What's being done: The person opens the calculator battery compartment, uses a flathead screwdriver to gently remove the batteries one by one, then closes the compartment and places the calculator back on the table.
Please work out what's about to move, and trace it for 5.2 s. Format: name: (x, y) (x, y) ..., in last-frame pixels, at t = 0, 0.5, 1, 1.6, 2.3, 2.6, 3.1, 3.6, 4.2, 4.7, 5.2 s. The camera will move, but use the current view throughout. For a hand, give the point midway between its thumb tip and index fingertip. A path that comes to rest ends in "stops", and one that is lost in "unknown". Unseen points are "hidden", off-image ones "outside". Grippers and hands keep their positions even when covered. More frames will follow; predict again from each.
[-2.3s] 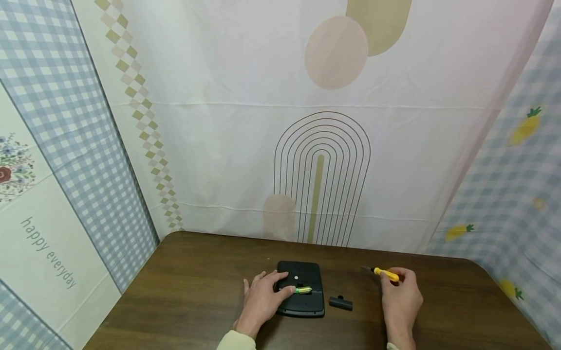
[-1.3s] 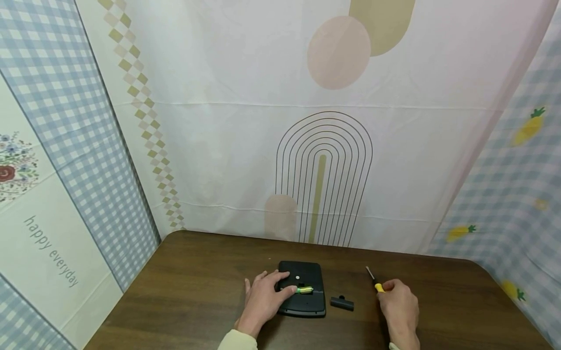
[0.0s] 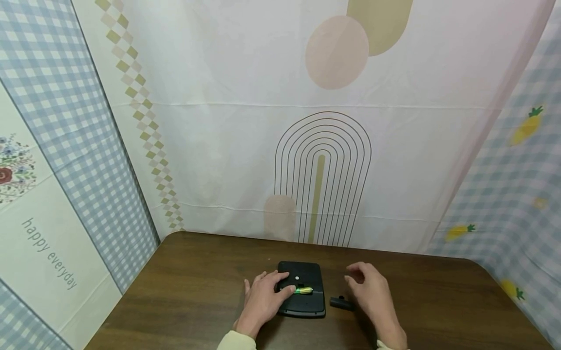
green battery: (304, 291) (304, 291) (300, 290) (299, 291) (300, 291) (300, 291) (308, 281) (320, 272) (330, 269) (334, 276) (336, 280)
right hand: (349, 274) (321, 278) (303, 288) (299, 293) (300, 293) (302, 291) (310, 280) (323, 272) (334, 270) (337, 274) (339, 279)

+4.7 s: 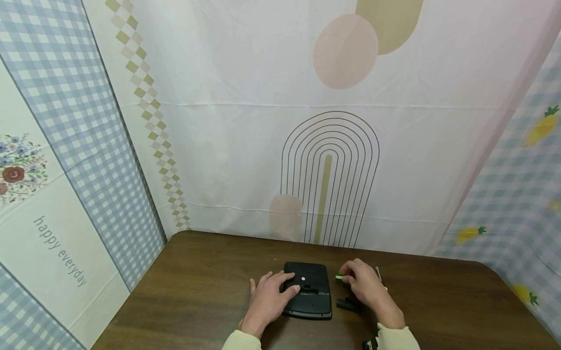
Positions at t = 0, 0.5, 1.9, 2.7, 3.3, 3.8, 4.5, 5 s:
black battery cover: (347, 304) (347, 304) (347, 304) (342, 304) (342, 298) (337, 287) (315, 287) (307, 290)
right hand: (344, 275) (345, 281) (348, 281) (346, 298) (347, 290) (340, 279) (318, 278) (309, 282)

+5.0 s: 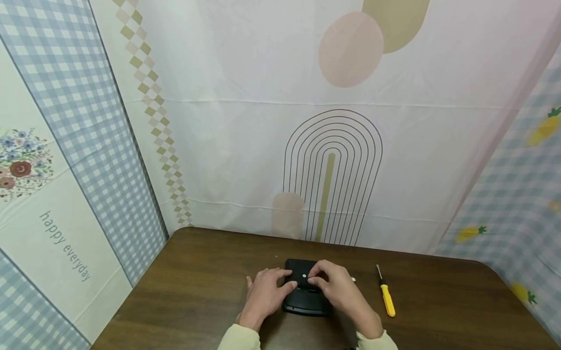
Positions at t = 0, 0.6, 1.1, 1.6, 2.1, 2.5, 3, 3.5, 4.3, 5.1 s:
right hand: (311, 279) (308, 282) (308, 282) (307, 282) (307, 281) (310, 280) (314, 278) (326, 280) (324, 277) (331, 272)

